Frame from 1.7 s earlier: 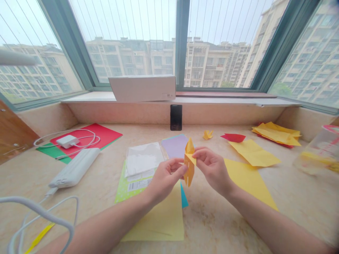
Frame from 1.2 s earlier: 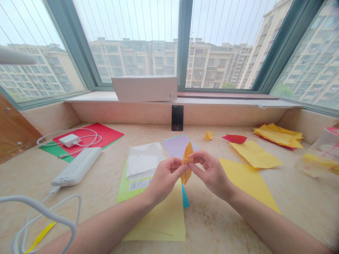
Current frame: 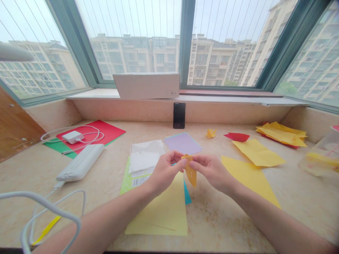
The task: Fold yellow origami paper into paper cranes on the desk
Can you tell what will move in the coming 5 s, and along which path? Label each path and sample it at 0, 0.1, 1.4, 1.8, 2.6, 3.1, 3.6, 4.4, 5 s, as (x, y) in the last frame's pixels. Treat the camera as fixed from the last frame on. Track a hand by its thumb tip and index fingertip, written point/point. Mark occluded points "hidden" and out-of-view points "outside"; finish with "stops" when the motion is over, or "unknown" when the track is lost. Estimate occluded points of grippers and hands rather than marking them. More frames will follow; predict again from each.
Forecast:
yellow origami paper crane: (190, 169) (190, 170) (188, 152) (188, 153) (187, 152) (190, 155) (191, 157) (193, 156) (192, 160)
left hand: (189, 160)/(187, 160) (190, 161)/(187, 161) (186, 154)/(186, 161) (191, 161)/(192, 164) (191, 160)/(194, 166) (194, 166)/(194, 163) (194, 167)/(194, 163) (187, 157)/(195, 156) (194, 166)/(193, 167)
right hand: (189, 163)/(182, 162) (189, 164)/(182, 164) (195, 156)/(196, 141) (194, 156)/(193, 150) (193, 161)/(189, 160) (198, 156)/(199, 144) (200, 155)/(198, 146) (202, 153)/(202, 144) (199, 154)/(199, 153)

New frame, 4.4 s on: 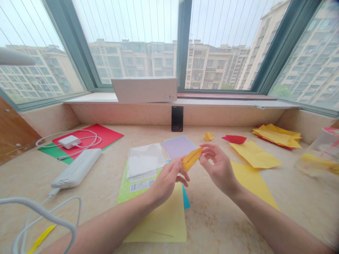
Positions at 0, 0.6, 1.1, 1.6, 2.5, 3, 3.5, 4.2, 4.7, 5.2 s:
yellow origami paper crane: (191, 159) (190, 164) (191, 163) (192, 164) (191, 163) (191, 164) (192, 167) (190, 163) (189, 166) (185, 173)
left hand: (185, 160)/(193, 159) (192, 169)/(192, 171) (193, 169)/(192, 172) (194, 171)/(192, 174) (192, 170)/(192, 171) (193, 170)/(192, 174) (195, 173)/(192, 176) (191, 169)/(191, 171) (192, 171)/(193, 171) (187, 165)/(188, 169)
right hand: (200, 156)/(200, 147) (197, 157)/(198, 156) (198, 158)/(198, 150) (198, 159)/(198, 151) (198, 159)/(197, 157) (199, 159)/(198, 159) (198, 162)/(200, 162) (196, 163)/(197, 158) (194, 163)/(193, 163) (191, 167)/(190, 167)

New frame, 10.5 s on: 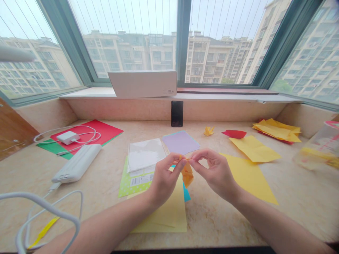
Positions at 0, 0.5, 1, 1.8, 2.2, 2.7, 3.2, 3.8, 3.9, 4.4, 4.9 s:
yellow origami paper crane: (186, 171) (188, 174) (186, 172) (186, 174) (186, 175) (193, 161) (190, 164) (192, 156) (192, 156) (188, 153) (188, 151)
left hand: (186, 160)/(186, 163) (186, 160)/(186, 165) (186, 158)/(185, 166) (188, 160)/(187, 168) (187, 160)/(186, 167) (191, 162)/(189, 155) (188, 161)/(189, 164) (194, 166)/(188, 157) (195, 168)/(188, 157) (189, 160)/(186, 160) (182, 156)/(184, 156)
right hand: (191, 162)/(192, 162) (192, 164)/(194, 164) (191, 162)/(186, 161) (191, 163)/(191, 169) (189, 160)/(186, 164) (198, 149)/(196, 153) (193, 158)/(194, 157) (197, 151)/(197, 151) (197, 151)/(196, 151) (189, 160)/(188, 156) (194, 149)/(191, 148)

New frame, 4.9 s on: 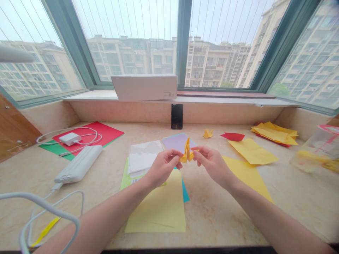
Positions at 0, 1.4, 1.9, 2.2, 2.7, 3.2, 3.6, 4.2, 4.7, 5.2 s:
yellow origami paper crane: (187, 153) (188, 143) (181, 153) (185, 160) (186, 159) (188, 155) (182, 152) stops
left hand: (181, 157)/(183, 158) (177, 149)/(176, 145) (182, 152)/(183, 152) (186, 157)/(187, 158) (185, 157)/(186, 158) (184, 156)/(187, 155) (180, 152)/(183, 151) (178, 151)/(181, 150) (178, 150)/(180, 149) (175, 148)/(176, 147)
right hand: (193, 151)/(190, 150) (200, 146)/(198, 146) (187, 160)/(185, 161) (190, 156)/(188, 154) (191, 155)/(189, 157) (192, 151)/(189, 156) (185, 161)/(190, 172) (185, 163)/(192, 175) (185, 160)/(186, 172) (185, 164)/(187, 174)

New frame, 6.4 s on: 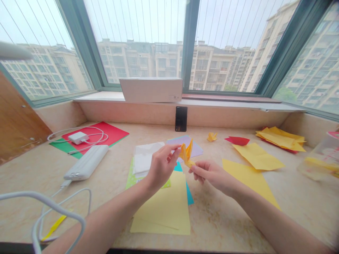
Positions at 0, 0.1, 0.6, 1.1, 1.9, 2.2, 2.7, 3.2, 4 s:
yellow origami paper crane: (187, 154) (187, 154) (188, 160) (188, 176) (190, 174) (187, 162) (189, 163) (193, 170) (181, 161)
left hand: (179, 151)/(181, 149) (180, 152)/(182, 150) (183, 157)/(185, 157) (189, 170)/(192, 169) (190, 169)/(191, 170) (190, 170)/(192, 171) (191, 169)/(190, 174) (191, 167)/(192, 166) (182, 152)/(180, 154)
right hand: (189, 167)/(190, 176) (190, 167)/(190, 175) (197, 160)/(196, 150) (196, 168)/(193, 168) (195, 166)/(192, 168) (197, 166)/(192, 167) (197, 165)/(194, 168) (198, 164)/(195, 163) (218, 133)/(220, 131)

